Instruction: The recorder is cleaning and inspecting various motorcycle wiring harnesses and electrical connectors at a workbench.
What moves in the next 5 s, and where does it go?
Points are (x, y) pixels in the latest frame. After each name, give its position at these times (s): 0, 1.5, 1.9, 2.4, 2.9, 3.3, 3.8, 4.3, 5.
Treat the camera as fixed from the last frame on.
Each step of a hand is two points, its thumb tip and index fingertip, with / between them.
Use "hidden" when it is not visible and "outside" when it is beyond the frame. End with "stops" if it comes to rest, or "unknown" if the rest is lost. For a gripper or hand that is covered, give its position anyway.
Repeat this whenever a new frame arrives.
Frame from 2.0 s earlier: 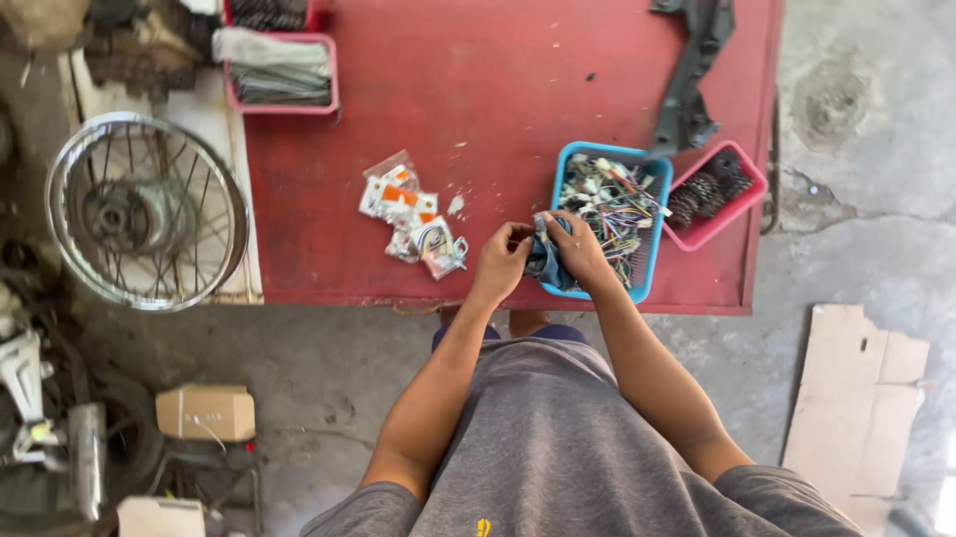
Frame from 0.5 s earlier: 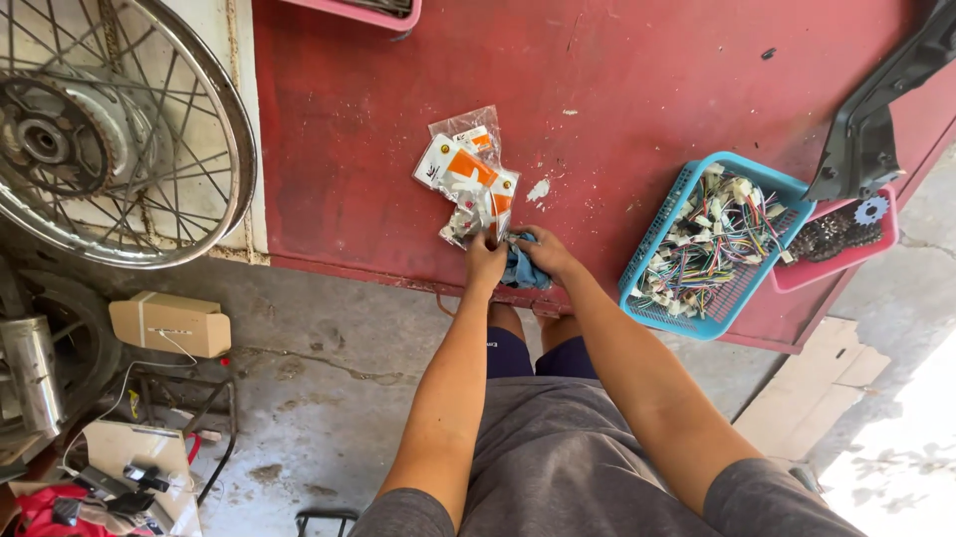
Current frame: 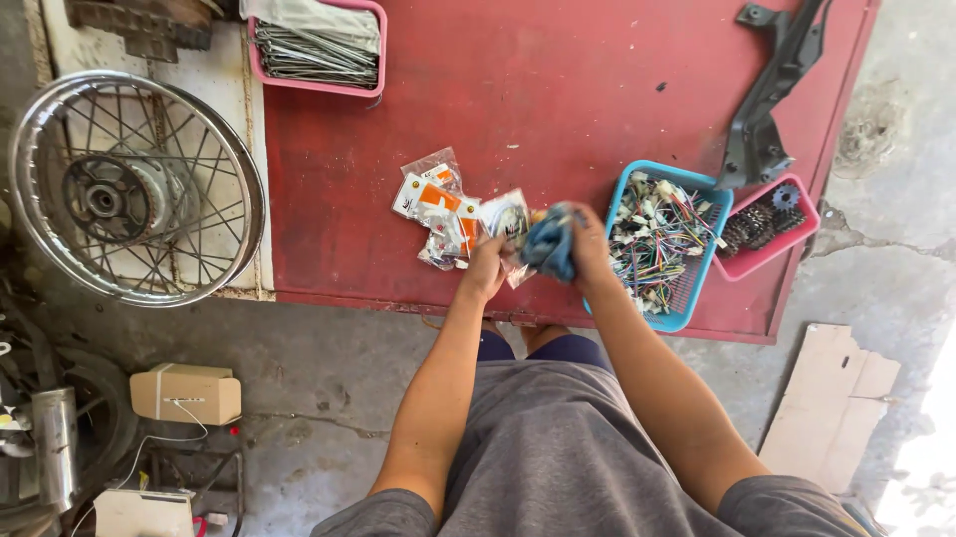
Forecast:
blue cleaning rag: (550, 243) (568, 249) (564, 226) (621, 202) (608, 207) (603, 223) (636, 206) (623, 226) (609, 225)
clear wiring packet with orange and white card: (508, 228) (599, 268) (578, 251) (604, 274) (615, 188) (615, 190) (620, 181) (573, 191) (604, 157)
left hand: (508, 243)/(503, 234) (540, 178)/(596, 238) (533, 190)/(580, 156) (617, 201)/(626, 167) (533, 132)/(632, 114) (536, 132)/(632, 101) (555, 130)/(647, 115) (457, 127)/(590, 88) (573, 141)/(619, 98)
right hand: (561, 217)/(555, 207) (562, 249)/(563, 235) (566, 226)/(564, 210) (618, 189)/(629, 177) (590, 208)/(605, 200) (584, 222)/(597, 206) (640, 199)/(660, 187) (626, 199)/(641, 189) (599, 202)/(614, 193)

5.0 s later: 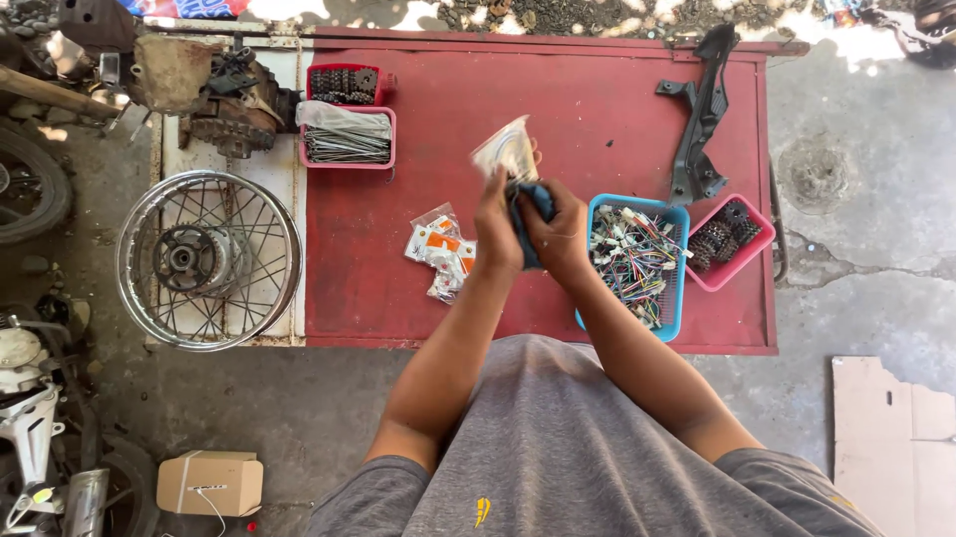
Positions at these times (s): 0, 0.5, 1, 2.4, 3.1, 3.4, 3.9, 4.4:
blue cleaning rag: (529, 213) (566, 186) (562, 195) (520, 236) (578, 195) (564, 202) (573, 194) (573, 205)
clear wiring packet with orange and white card: (506, 161) (524, 177) (525, 167) (505, 167) (542, 167) (540, 161) (547, 169) (553, 161)
left hand: (493, 163)/(519, 147) (535, 175)/(539, 166) (519, 175)/(543, 172) (458, 161)/(486, 149) (527, 194)/(548, 188) (523, 189)/(550, 192) (549, 201)/(551, 200) (539, 197)/(566, 197)
right hand: (518, 199)/(526, 193) (570, 166)/(568, 167) (555, 176)/(560, 180) (502, 231)/(509, 225) (567, 173)/(572, 179) (557, 183)/(566, 177) (572, 173)/(573, 169) (562, 187)/(574, 178)

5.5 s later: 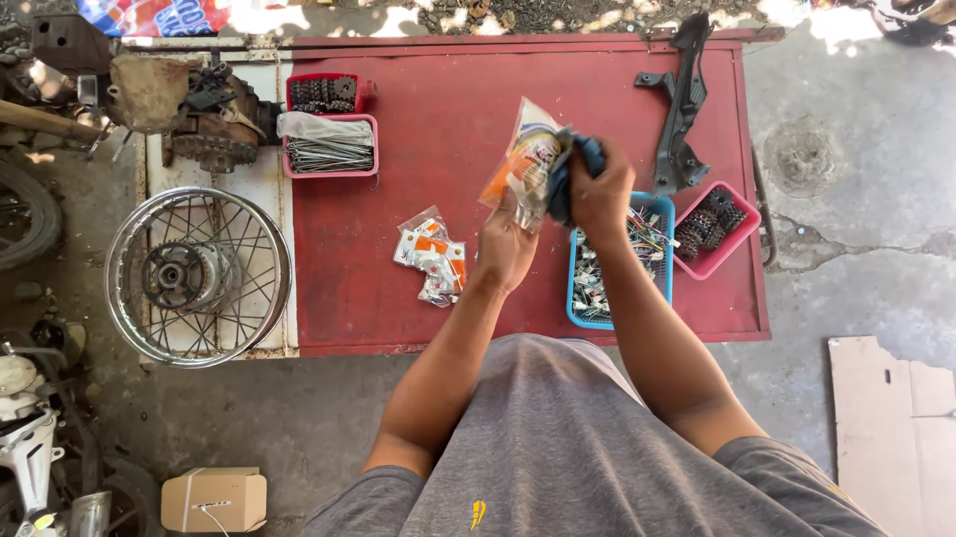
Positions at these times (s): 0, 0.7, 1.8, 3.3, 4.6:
blue cleaning rag: (572, 172) (557, 200) (518, 208) (500, 195) (507, 200)
clear wiring packet with orange and white card: (526, 164) (542, 148) (520, 172) (500, 150) (488, 183)
left hand: (505, 190)/(533, 176) (525, 177)/(489, 157) (482, 168)/(521, 147) (453, 154)/(485, 141) (472, 190)/(485, 173)
right hand: (569, 153)/(578, 146) (537, 173)/(552, 176) (503, 199)/(504, 187) (478, 186)/(497, 172) (494, 179)/(503, 180)

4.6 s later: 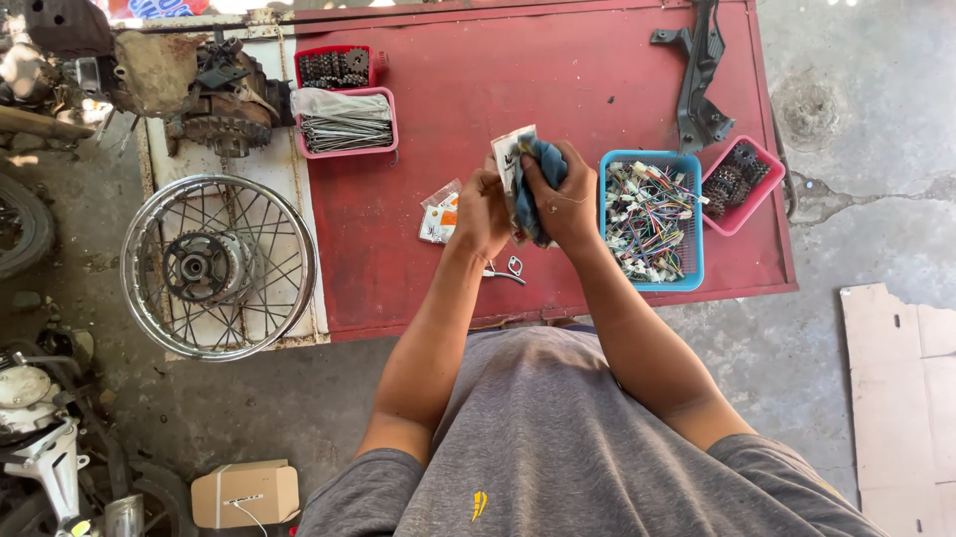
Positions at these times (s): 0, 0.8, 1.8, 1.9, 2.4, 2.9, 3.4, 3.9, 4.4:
blue cleaning rag: (538, 182) (521, 175) (564, 157) (555, 167) (540, 209) (552, 205) (576, 187) (558, 221) (591, 189)
clear wiring packet with orange and white card: (512, 164) (500, 147) (550, 146) (538, 138) (508, 134) (517, 132) (518, 140) (524, 144) (515, 131)
left hand: (496, 172)/(509, 154) (459, 133)/(521, 126) (558, 147)/(571, 141) (556, 143)/(566, 138) (484, 119)/(512, 99) (499, 125)/(519, 99) (493, 122)/(530, 97) (515, 216)/(481, 95) (488, 143)/(510, 112)
right hand: (523, 160)/(533, 160) (517, 201)/(519, 158) (565, 161)/(567, 118) (563, 181)/(557, 143) (543, 212)/(539, 192) (556, 193)/(549, 185) (569, 166)/(573, 155) (535, 181)/(545, 207) (601, 163)/(600, 151)

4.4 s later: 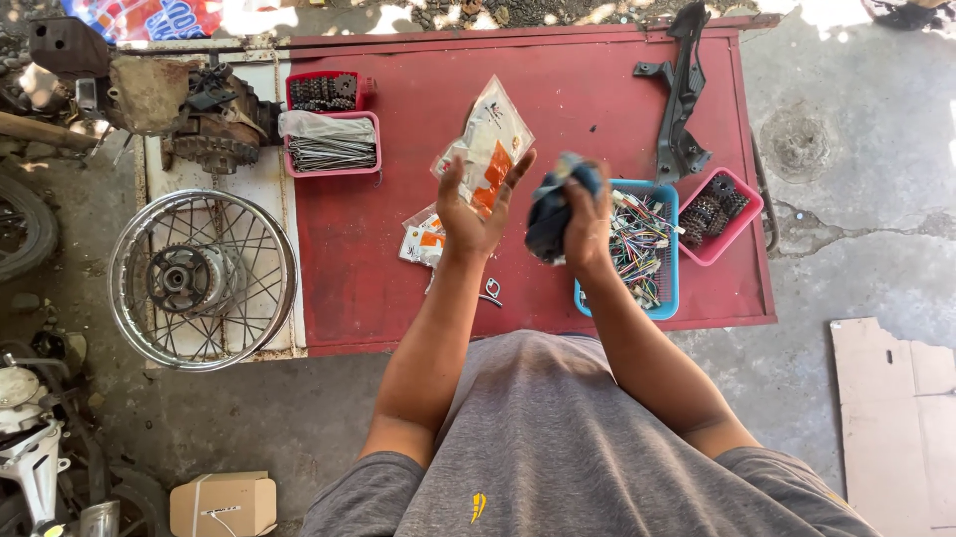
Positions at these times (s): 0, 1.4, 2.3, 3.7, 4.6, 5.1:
blue cleaning rag: (559, 206) (557, 188) (604, 185) (607, 191) (577, 196) (591, 209)
clear wiring packet with orange and white card: (485, 149) (541, 163) (556, 194) (582, 195) (602, 192) (554, 188)
left hand: (457, 159)/(483, 131) (496, 176)/(546, 162) (540, 198)/(564, 175) (598, 182)/(610, 194) (535, 172)/(587, 168) (522, 169)/(560, 151)
right hand: (568, 181)/(568, 170) (553, 182)/(559, 176) (605, 164)/(619, 147) (592, 191)/(594, 179) (569, 205)/(568, 185) (584, 182)/(590, 181)

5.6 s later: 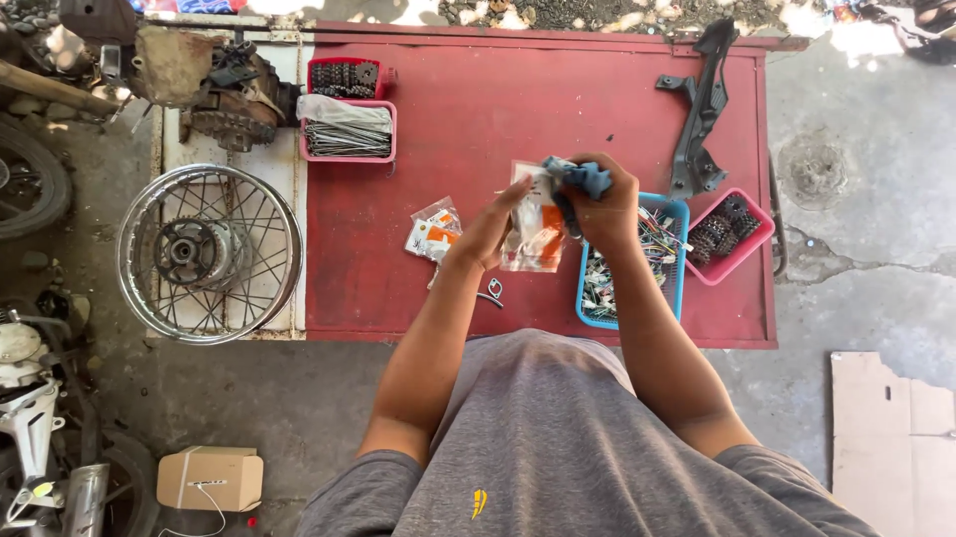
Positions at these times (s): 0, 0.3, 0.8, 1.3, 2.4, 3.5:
blue cleaning rag: (577, 183) (599, 181) (577, 183) (562, 190) (564, 220) (578, 220)
clear wiring packet with orange and white card: (533, 218) (531, 204) (554, 191) (562, 169) (549, 175) (557, 179)
left hand: (529, 173)/(533, 174) (519, 161)/(523, 172) (547, 156)/(574, 143) (540, 148)/(585, 165) (545, 148)/(556, 119) (534, 190)/(581, 142)
right hand: (559, 184)/(564, 168) (592, 169)/(610, 157) (568, 176)/(567, 166) (550, 190)/(545, 179) (574, 196)/(557, 210) (560, 225)/(577, 205)

